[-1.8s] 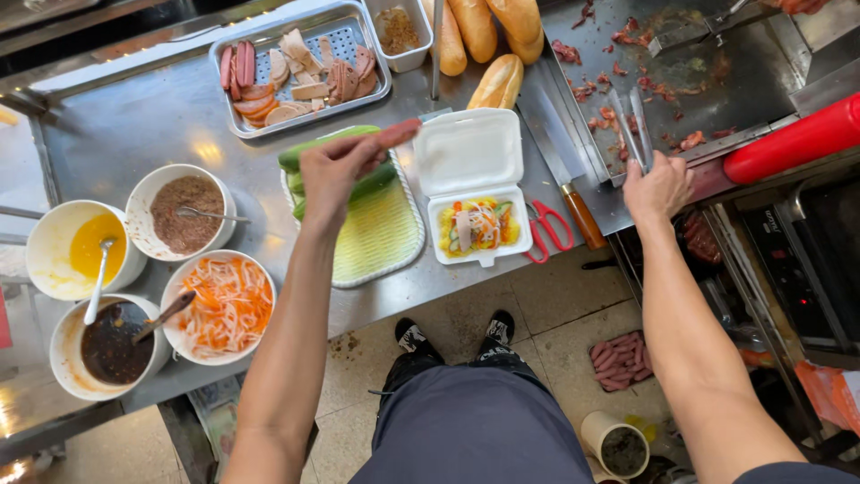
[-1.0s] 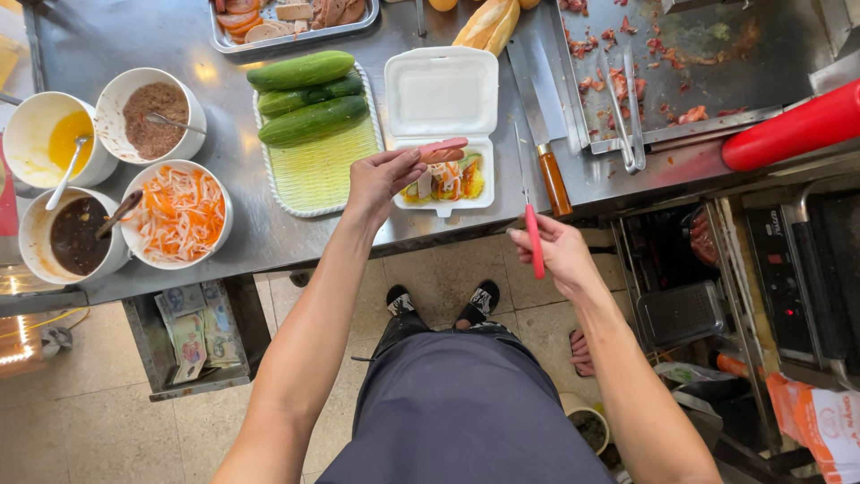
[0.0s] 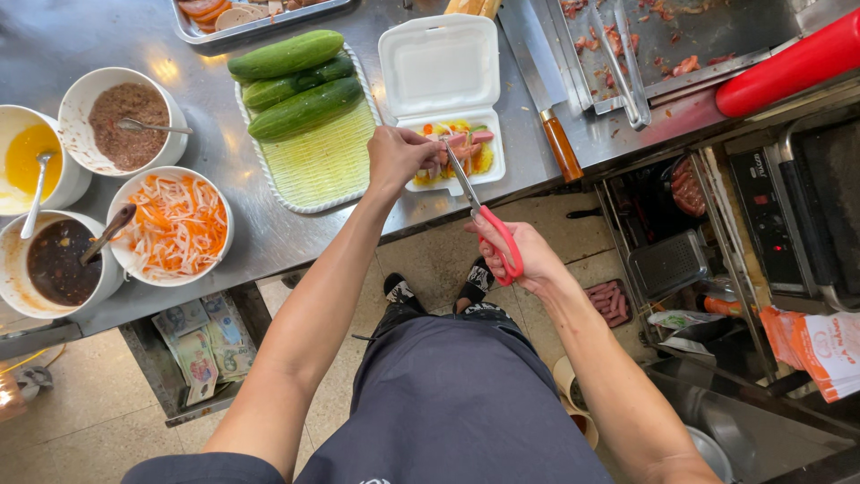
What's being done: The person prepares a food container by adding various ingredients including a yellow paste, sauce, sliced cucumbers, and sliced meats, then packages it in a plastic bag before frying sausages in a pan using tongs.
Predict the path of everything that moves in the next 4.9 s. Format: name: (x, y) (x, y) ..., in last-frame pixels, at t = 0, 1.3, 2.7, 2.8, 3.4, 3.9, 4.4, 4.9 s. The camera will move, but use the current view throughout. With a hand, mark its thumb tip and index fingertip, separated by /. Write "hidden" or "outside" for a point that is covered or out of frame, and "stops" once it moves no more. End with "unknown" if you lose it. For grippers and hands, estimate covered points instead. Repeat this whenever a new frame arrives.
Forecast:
white foam clamshell box: (442, 108) (433, 106) (495, 19) (497, 20) (488, 15) (483, 24) (468, 35) (358, 87)
red-handled scissors: (481, 215) (528, 143) (489, 142) stops
metal tongs: (622, 65) (622, 65) outside (627, 9) outside (625, 21) (627, 46) (520, 48)
grilled meat pieces: hidden hidden outside outside (516, 35) (527, 9) (214, 90) (214, 90)
left hand: (440, 142)/(435, 147) (375, 131)/(406, 125) (450, 59)/(489, 46) (452, 57)/(492, 45) (442, 55)/(479, 40) (435, 64)/(477, 47) (424, 82)/(463, 58) (320, 144)/(354, 103)
right hand: (478, 216)/(465, 229) (507, 153)/(535, 143) (672, 12)/outside (668, 39)/(655, 14) (667, 17)/outside (674, 47)/(658, 26) (663, 75)/(650, 41) (573, 76)/(552, 29)

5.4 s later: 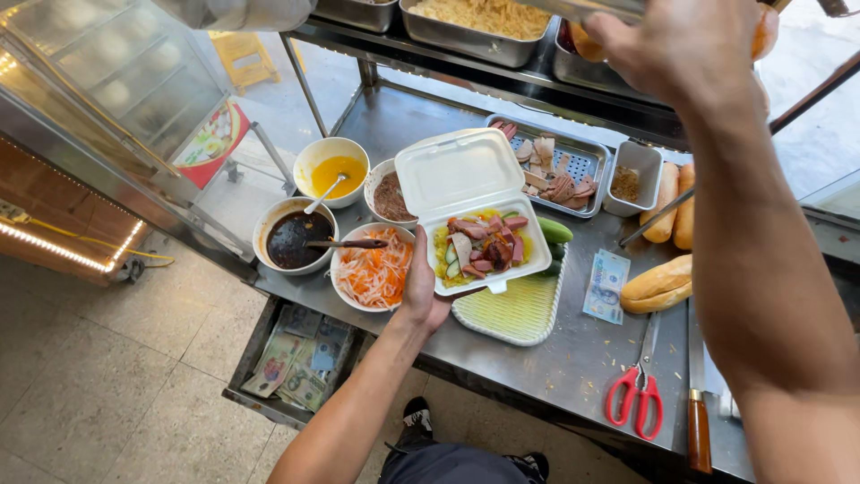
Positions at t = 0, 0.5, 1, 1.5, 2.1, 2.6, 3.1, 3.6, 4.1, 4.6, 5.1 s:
white foam clamshell box: (470, 210) (459, 194) (466, 180) (468, 179) (469, 190) (476, 200) (475, 202) (475, 200) (475, 198) (472, 191) (454, 174)
metal tongs: (591, 8) (538, 13) (544, 10) (554, 63) (569, 138) (546, 273) (539, 265) (547, 270) (559, 257) (553, 258) (579, 48)
clump of pale shredded meat: hidden hidden (503, 23) (496, 63) (487, 119) (475, 234) (494, 223) (496, 224) (472, 205) stops
left hand: (422, 227)/(465, 216) (406, 206)/(444, 199) (413, 193)/(456, 187) (417, 192)/(461, 184) (424, 202)/(470, 197) (433, 210)/(480, 207) (437, 213)/(480, 214) (442, 210)/(484, 214) (467, 235)/(485, 231) (453, 215)/(488, 207) (438, 203)/(457, 195)
right hand: (596, 31)/(618, 9) (559, 19)/(580, 3) (563, 10)/(589, 15) (598, 6)/outside (608, 164)/(612, 135) (574, 299)/(589, 271) (557, 300)/(571, 267) (570, 305)/(584, 277) (573, 294)/(592, 265) (571, 291)/(586, 262) (605, 85)/(622, 55)

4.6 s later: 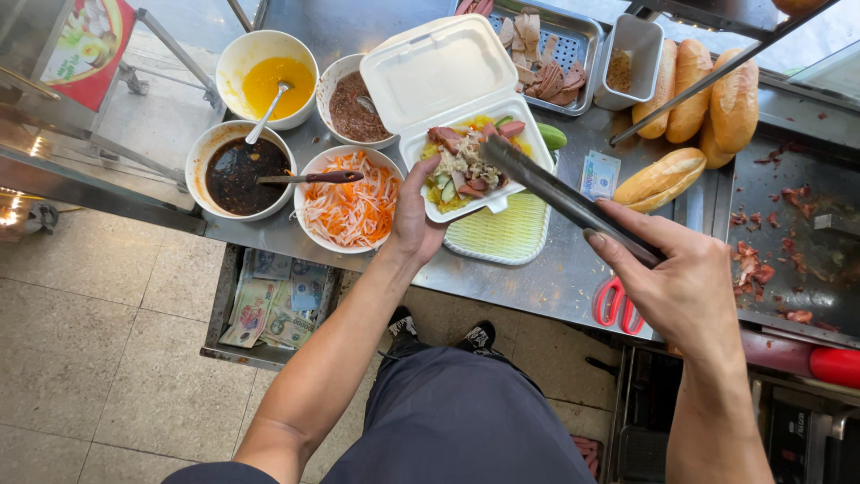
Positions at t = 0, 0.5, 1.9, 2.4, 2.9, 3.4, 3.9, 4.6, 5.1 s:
white foam clamshell box: (454, 116) (428, 93) (448, 85) (449, 88) (479, 116) (536, 143) (601, 130) (623, 131) (622, 138)
metal tongs: (567, 199) outside hidden outside (625, 192) (778, 192) (691, 92) (673, 79) (779, 103)
left hand: (435, 152)/(474, 132) (414, 137)/(432, 120) (389, 113)/(434, 98) (396, 115)/(439, 98) (420, 142)/(468, 136) (487, 165)/(519, 156) (559, 156)/(579, 141) (585, 160)/(601, 146) (587, 162)/(608, 150)
right hand: (591, 239)/(606, 200) outside unknown

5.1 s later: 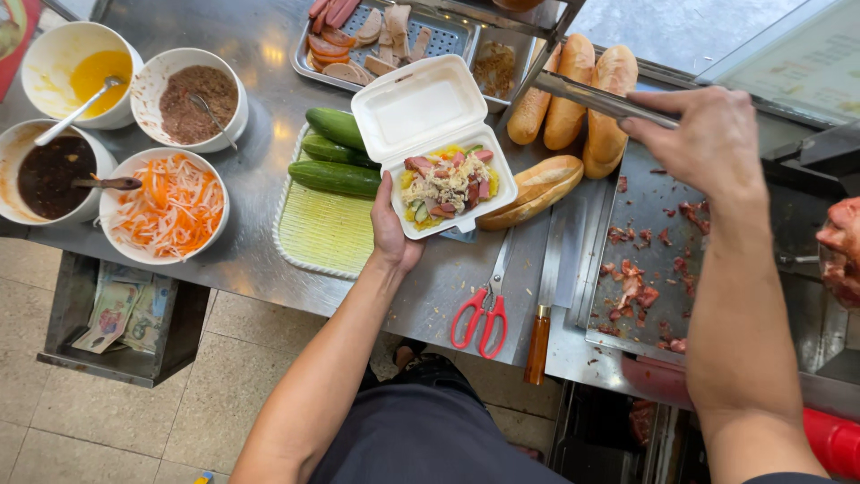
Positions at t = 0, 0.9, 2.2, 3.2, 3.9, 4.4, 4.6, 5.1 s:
white foam clamshell box: (433, 144) (433, 157) (458, 163) (157, 249) outside outside outside outside
metal tongs: (602, 102) (630, 148) (570, 214) (378, 236) (299, 240) (314, 246) (321, 249) (321, 249)
wooden-handled sauce ladle: (105, 183) (105, 183) (105, 183) (105, 183) (105, 183) (85, 163) (34, 164) (37, 145)
left hand: (387, 172)/(423, 156) (383, 185)/(423, 166) (411, 187)/(450, 177) (99, 293)/(154, 254) outside outside outside outside
right hand: (626, 125)/(636, 98) (654, 182)/(668, 151) (601, 246)/(603, 213) (364, 322)/(378, 270) (253, 271)/(263, 240) (31, 179)/(37, 167) (3, 182)/(3, 167) (17, 133)/(24, 125)

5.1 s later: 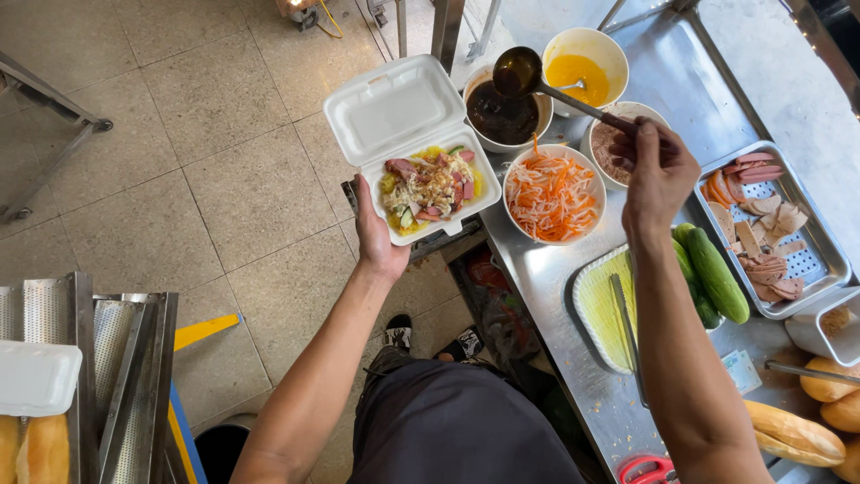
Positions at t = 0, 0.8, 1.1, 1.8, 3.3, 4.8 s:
white foam clamshell box: (411, 148) (390, 127) (367, 129) (379, 119) (653, 463) outside
wooden-handled sauce ladle: (575, 104) (543, 165) (580, 143) (563, 162) (536, 159) (536, 159)
left hand: (360, 180)/(392, 160) (335, 167)/(376, 143) (294, 175)/(344, 144) (310, 162)/(357, 136) (658, 388)/(670, 429) (735, 433)/(739, 433)
right hand: (646, 125)/(639, 117) (659, 210)/(636, 202) (706, 219)/(689, 213) (676, 233)/(656, 223) outside/(698, 460) outside

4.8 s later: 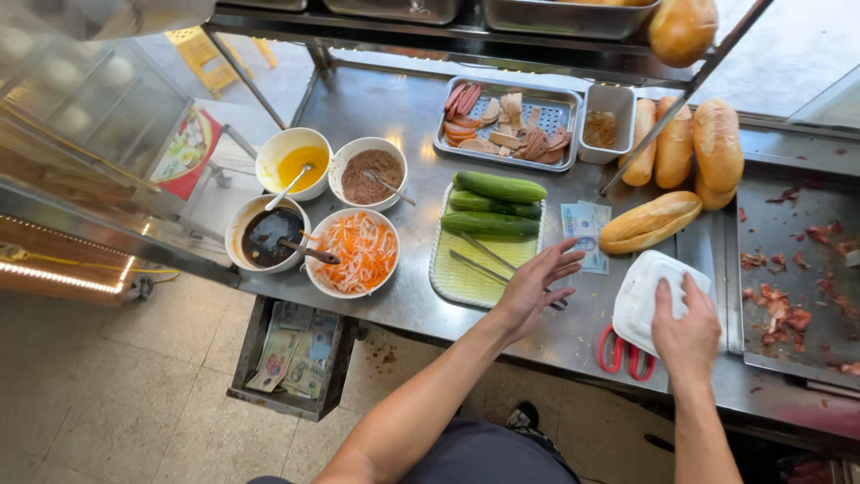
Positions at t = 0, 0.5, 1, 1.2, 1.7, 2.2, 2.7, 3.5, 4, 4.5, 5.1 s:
white foam clamshell box: (660, 302) (612, 262) stops
blue banknote: (586, 237) (529, 212) (529, 188) (433, 255) (261, 362) (196, 366) hidden hidden hidden hidden hidden
metal cash drawer: (293, 355) (293, 355) (293, 355) (293, 355) (293, 355) (277, 319) (252, 316) (257, 312) (257, 312) hidden hidden
clear plastic bag: hidden hidden hidden hidden hidden hidden hidden outside (496, 301) (620, 455) outside
left hand: (548, 253)/(564, 242) (441, 263)/(456, 246) (381, 311)/(397, 296) (340, 345)/(353, 333) (245, 413)/(266, 408) (234, 379)/(262, 367) (222, 332)/(222, 332) outside (480, 322)/(476, 232) (677, 427)/(667, 412) (703, 335)/(726, 348)
right hand: (660, 280)/(685, 269) (523, 203)/(548, 180) (532, 187)/(537, 179) (432, 259)/(440, 260) (254, 345)/(284, 352) (202, 305)/(224, 308) outside outside (565, 266)/(549, 272) (658, 483)/(796, 430) outside

